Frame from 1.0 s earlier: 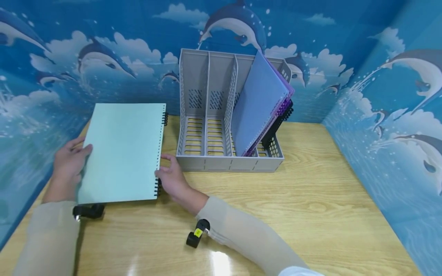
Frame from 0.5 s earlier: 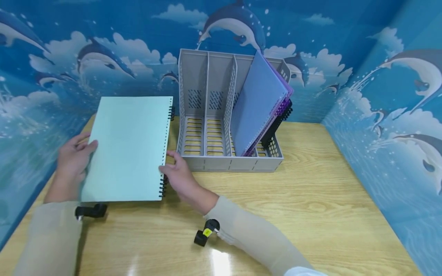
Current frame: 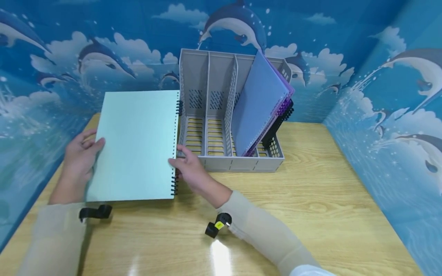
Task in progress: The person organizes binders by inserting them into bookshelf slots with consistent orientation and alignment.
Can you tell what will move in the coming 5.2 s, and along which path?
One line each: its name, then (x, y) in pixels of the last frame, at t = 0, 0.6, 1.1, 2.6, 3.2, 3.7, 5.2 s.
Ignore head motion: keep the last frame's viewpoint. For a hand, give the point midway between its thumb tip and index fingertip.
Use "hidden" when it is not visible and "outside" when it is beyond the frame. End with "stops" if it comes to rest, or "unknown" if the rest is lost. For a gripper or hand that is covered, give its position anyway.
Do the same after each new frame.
mint green spiral binder: (136, 145) (141, 144) (153, 146) (195, 150) (204, 149) (210, 147) (235, 128)
left hand: (102, 132) (104, 129) (115, 132) (156, 140) (166, 140) (172, 139) (180, 144)
right hand: (171, 152) (177, 146) (188, 140) (229, 141) (238, 140) (243, 139) (267, 128)

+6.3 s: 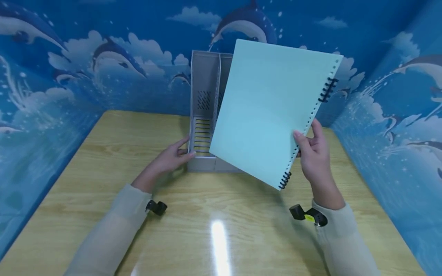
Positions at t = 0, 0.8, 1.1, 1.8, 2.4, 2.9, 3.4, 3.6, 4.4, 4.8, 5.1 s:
mint green spiral binder: (270, 110) (293, 103) (302, 96) (296, 93) (286, 96) (286, 92) (285, 89) (281, 86) (274, 83) (269, 86) (267, 88)
right hand: (300, 121) (318, 120) (320, 119) (315, 115) (304, 111) (302, 111) (296, 111) (292, 110) (277, 112) (272, 113) (269, 114)

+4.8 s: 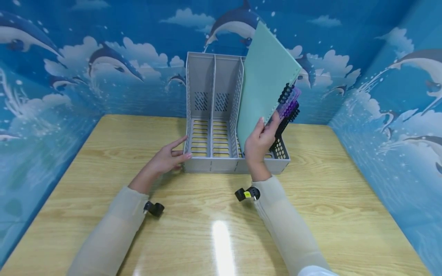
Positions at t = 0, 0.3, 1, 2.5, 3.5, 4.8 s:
mint green spiral binder: (264, 86) (262, 88) (259, 95) (259, 102) stops
right hand: (267, 112) (265, 113) (260, 115) (260, 121) (257, 127) (266, 142)

